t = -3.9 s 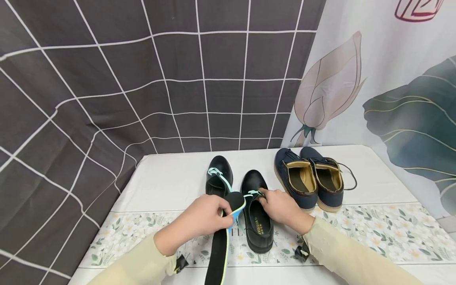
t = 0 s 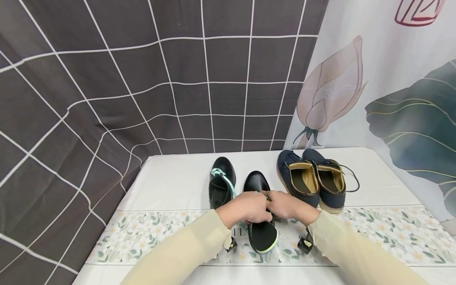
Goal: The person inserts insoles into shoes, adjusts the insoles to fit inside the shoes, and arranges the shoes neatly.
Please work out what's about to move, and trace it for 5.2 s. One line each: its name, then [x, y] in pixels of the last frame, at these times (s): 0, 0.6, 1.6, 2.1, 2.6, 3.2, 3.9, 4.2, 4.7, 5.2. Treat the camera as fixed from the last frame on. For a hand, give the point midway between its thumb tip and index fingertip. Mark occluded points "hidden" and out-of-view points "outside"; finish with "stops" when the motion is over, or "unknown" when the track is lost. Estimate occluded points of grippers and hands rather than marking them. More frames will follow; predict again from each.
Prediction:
left hand: [267, 220] [266, 219] [271, 229] [265, 224] [266, 219] [273, 218] [271, 230] [267, 225] [269, 220] [272, 228]

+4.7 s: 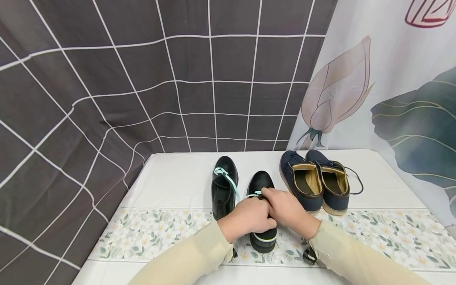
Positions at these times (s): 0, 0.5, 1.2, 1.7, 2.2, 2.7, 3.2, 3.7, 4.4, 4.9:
black insole with blue-green underside: [265, 234] hidden hidden hidden [262, 223] [263, 217] hidden hidden [264, 222] [265, 222]
left hand: [272, 221] [275, 229] [271, 217] [274, 233] [272, 231] [272, 241] [275, 246] [274, 246] [256, 218] [248, 213]
right hand: [268, 202] [267, 202] [267, 202] [268, 203] [268, 202] [268, 203] [267, 204] [275, 203] [278, 201] [280, 196]

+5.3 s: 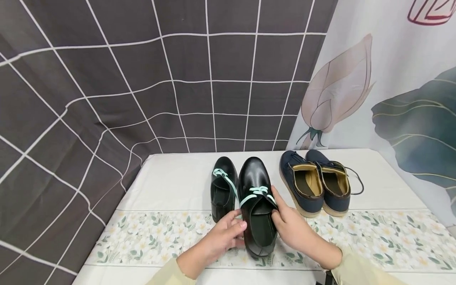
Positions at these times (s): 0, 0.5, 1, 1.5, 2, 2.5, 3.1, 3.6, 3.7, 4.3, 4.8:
black insole with blue-green underside: [261, 230] [239, 244] [221, 239] [211, 235] [195, 220] [186, 212] [190, 204] hidden hidden hidden hidden
black leather shoe with mint laces: [257, 207] [237, 214] [221, 210] [211, 208] [193, 198] [186, 194] [192, 189] [198, 188] stops
left hand: [249, 217] [234, 230] [217, 226] [203, 222] [188, 212] [182, 205] [185, 197] [187, 198] [188, 198] [192, 198] [193, 199]
right hand: [274, 197] [252, 208] [239, 213] [225, 210] [205, 204] [193, 231] [197, 219] [200, 212] [201, 211] [204, 206] [217, 207]

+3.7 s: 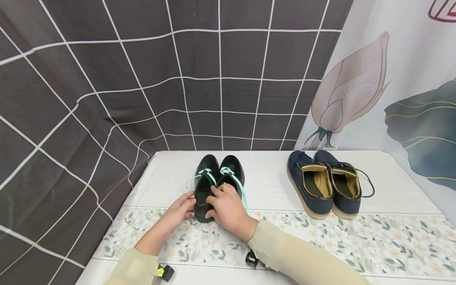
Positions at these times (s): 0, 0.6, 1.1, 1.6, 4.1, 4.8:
left hand: [195, 196] [199, 197] [199, 197] [201, 190] [220, 191] [220, 190]
right hand: [208, 209] [210, 205] [225, 206] [264, 192] unknown

